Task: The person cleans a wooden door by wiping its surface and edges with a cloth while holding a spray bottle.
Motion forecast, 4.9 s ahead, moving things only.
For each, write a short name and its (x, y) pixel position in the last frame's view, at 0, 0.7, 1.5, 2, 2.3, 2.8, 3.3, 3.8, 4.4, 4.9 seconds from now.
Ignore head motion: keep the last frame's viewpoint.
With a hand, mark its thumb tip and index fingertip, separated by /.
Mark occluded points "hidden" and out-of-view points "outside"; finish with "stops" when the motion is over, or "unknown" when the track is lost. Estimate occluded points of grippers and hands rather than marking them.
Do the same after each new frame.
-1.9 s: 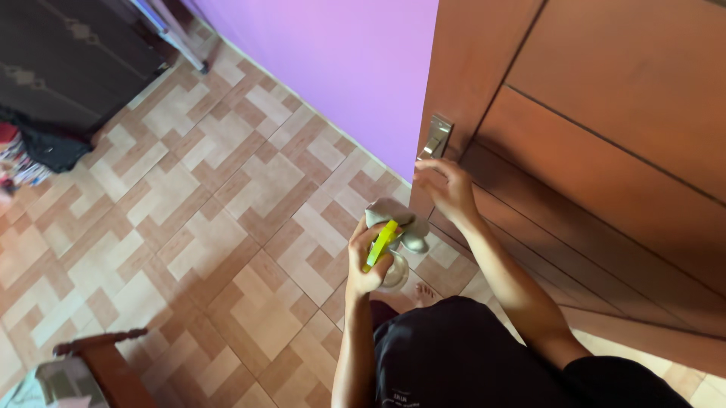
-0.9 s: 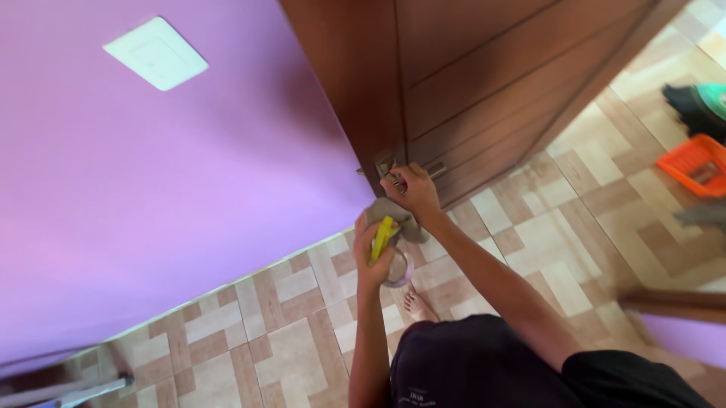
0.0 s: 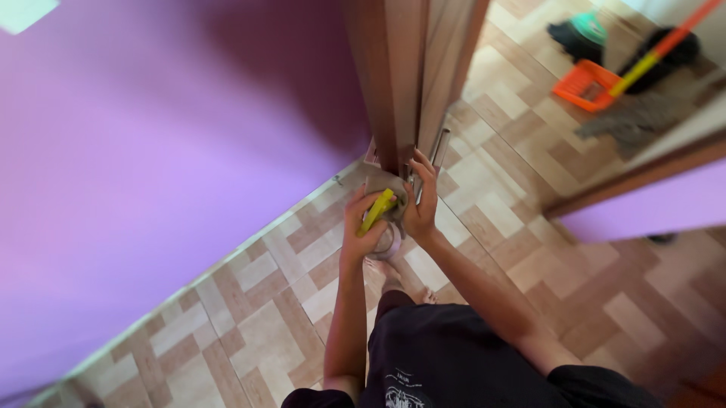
clear spray bottle with yellow nozzle: (381, 224) (479, 228) (527, 142) (599, 113) (628, 100) (629, 55) outside outside outside outside
light grey cloth: (380, 188) (511, 206) (565, 139) (644, 110) (672, 99) (671, 65) (635, 8) outside outside (634, 1)
brown wooden door: (411, 74) (567, 56) outside outside outside (599, 8) stops
left hand: (380, 222)/(391, 196) (484, 224)/(505, 205) (531, 140)/(558, 133) (603, 112)/(633, 107) (631, 100)/(664, 93) (630, 59)/(666, 55) outside outside outside outside
right hand: (407, 182)/(412, 161) (541, 191)/(585, 178) (618, 121)/(623, 118) (698, 98)/(678, 96) (725, 83)/(698, 87) (675, 60)/(675, 51) (630, 19)/(646, 16) outside outside (647, 28)/(648, 17)

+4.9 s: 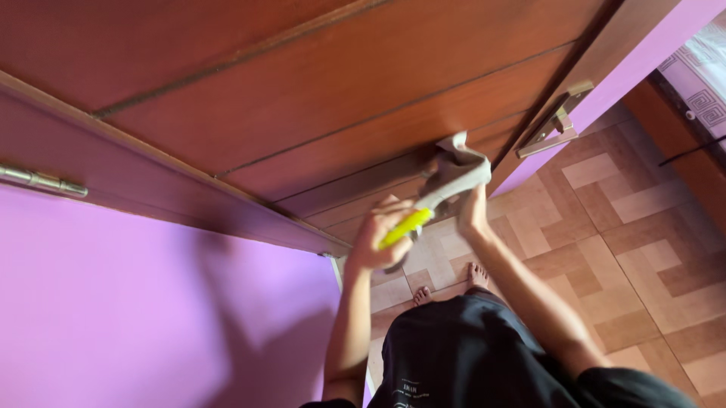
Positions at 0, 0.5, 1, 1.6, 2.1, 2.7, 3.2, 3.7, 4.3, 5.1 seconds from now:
clear spray bottle with yellow nozzle: (400, 236) (408, 233) (408, 234) (356, 216) (340, 206) (379, 198) (436, 189) (458, 192) (403, 215) (328, 238)
light grey cloth: (456, 175) (477, 179) (480, 170) (435, 158) (425, 166) (460, 145) (491, 137) (478, 143) (410, 164) (418, 107)
left hand: (404, 241)/(421, 222) (405, 236)/(414, 209) (404, 229)/(411, 209) (354, 218)/(376, 197) (340, 207)/(364, 191) (379, 199)/(404, 181) (434, 191)/(459, 169) (459, 196)/(480, 170) (402, 216)/(421, 195) (322, 244)/(345, 217)
right hand: (480, 168)/(458, 156) (503, 168)/(479, 152) (461, 195)/(447, 194) (397, 164)/(406, 149) (388, 179)/(405, 157) (434, 161)/(448, 126) (448, 165)/(465, 125) (433, 172)/(452, 139) (367, 187)/(367, 171) (393, 132)/(422, 85)

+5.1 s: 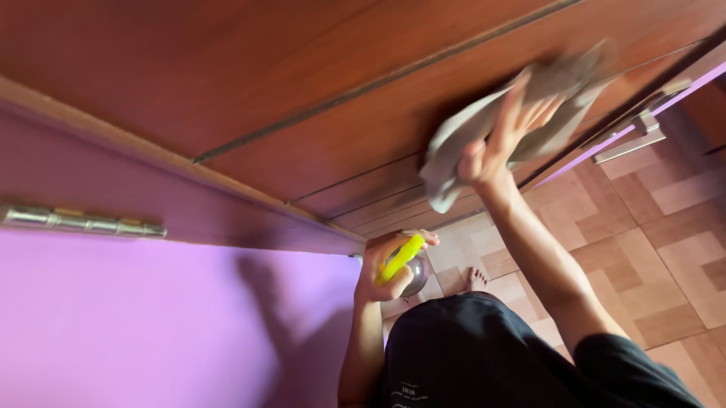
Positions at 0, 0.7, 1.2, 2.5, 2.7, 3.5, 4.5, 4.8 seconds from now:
clear spray bottle with yellow nozzle: (406, 266) (370, 279) (361, 285) (362, 283) (378, 271) (474, 223) (551, 205) (539, 212)
light grey cloth: (510, 121) (434, 147) (385, 164) (392, 193) (434, 183) (555, 119) (551, 156) (568, 126)
left hand: (398, 272)/(425, 243) (366, 283)/(385, 261) (357, 289)/(376, 264) (359, 285)/(375, 261) (376, 273)/(392, 248) (471, 221)/(493, 200) (548, 206)/(572, 184) (536, 214)/(559, 189)
right hand: (481, 150)/(515, 95) (383, 172)/(394, 154) (334, 196)/(336, 160) (343, 210)/(357, 180) (396, 198)/(425, 162) (500, 135)/(524, 99) (488, 175)/(494, 158) (531, 139)/(543, 119)

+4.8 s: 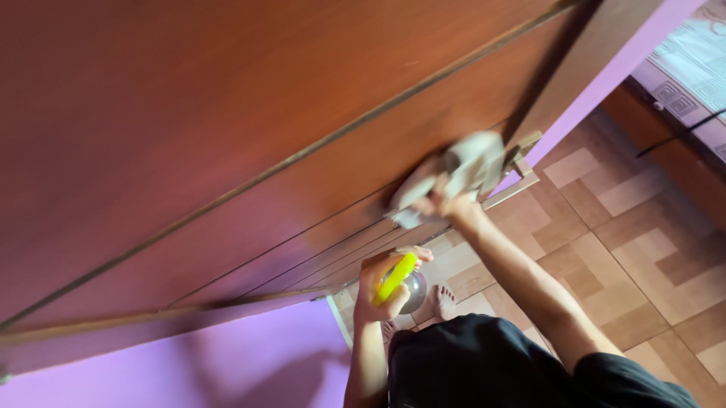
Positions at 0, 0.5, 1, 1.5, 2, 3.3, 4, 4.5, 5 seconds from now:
clear spray bottle with yellow nozzle: (402, 283) (369, 308) (344, 338) (309, 359) (267, 386) (260, 384) (286, 367) (331, 336) (372, 305)
light grey cloth: (454, 176) (433, 182) (402, 198) (338, 244) (286, 276) (311, 267) (377, 245) (405, 193) (457, 162)
left hand: (401, 285)/(417, 259) (366, 307)/(385, 283) (345, 335)/(359, 313) (310, 357)/(320, 333) (266, 387)/(276, 362) (262, 384)/(273, 361) (289, 365)/(298, 340) (332, 335)/(348, 310) (371, 305)/(389, 281)
right hand: (423, 191)/(431, 170) (380, 197)/(411, 153) (384, 192)/(377, 181) (310, 243)/(318, 229) (259, 297)/(270, 279) (287, 270)/(282, 265) (346, 236)/(362, 224) (344, 216)/(356, 198) (411, 171)/(473, 143)

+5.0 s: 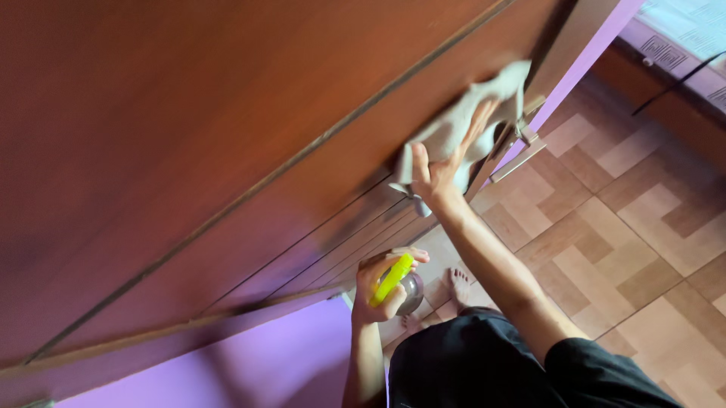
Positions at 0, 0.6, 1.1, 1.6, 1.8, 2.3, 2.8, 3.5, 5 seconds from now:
clear spray bottle with yellow nozzle: (398, 284) (440, 271) (413, 307) (343, 348) (313, 373) (275, 400) (267, 401) (312, 362) (457, 252)
light grey cloth: (463, 134) (442, 110) (411, 125) (386, 167) (309, 221) (246, 258) (291, 272) (394, 161) (484, 115)
left hand: (396, 285)/(412, 259) (438, 271)/(451, 251) (412, 306)/(424, 287) (341, 352)/(351, 326) (310, 366)/(317, 343) (275, 402)/(280, 374) (269, 407)/(276, 381) (311, 359)/(318, 337) (453, 250)/(474, 222)
right hand: (418, 148)/(476, 113) (391, 158)/(395, 154) (341, 185)/(336, 168) (323, 183)/(320, 171) (266, 264)/(253, 254) (207, 289)/(201, 276) (265, 295)/(259, 288) (345, 175)/(382, 136) (430, 147)/(462, 95)

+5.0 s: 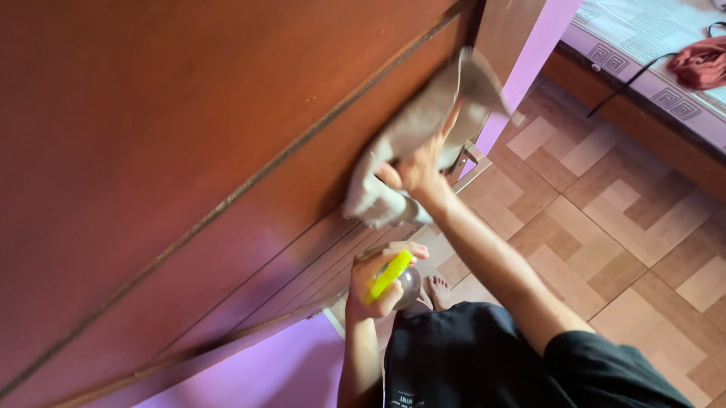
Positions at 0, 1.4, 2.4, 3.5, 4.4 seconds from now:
clear spray bottle with yellow nozzle: (396, 281) (493, 207) (503, 192) (509, 184) (497, 203)
light grey cloth: (425, 138) (467, 135) (457, 124) (465, 122) (466, 100)
left hand: (394, 279)/(409, 252) (490, 206)/(499, 177) (497, 191)/(502, 162) (509, 184)/(512, 160) (490, 203)/(501, 182)
right hand: (378, 171)/(402, 121) (434, 148)/(444, 123) (420, 129)/(432, 115) (432, 148)/(433, 138) (433, 117)/(428, 102)

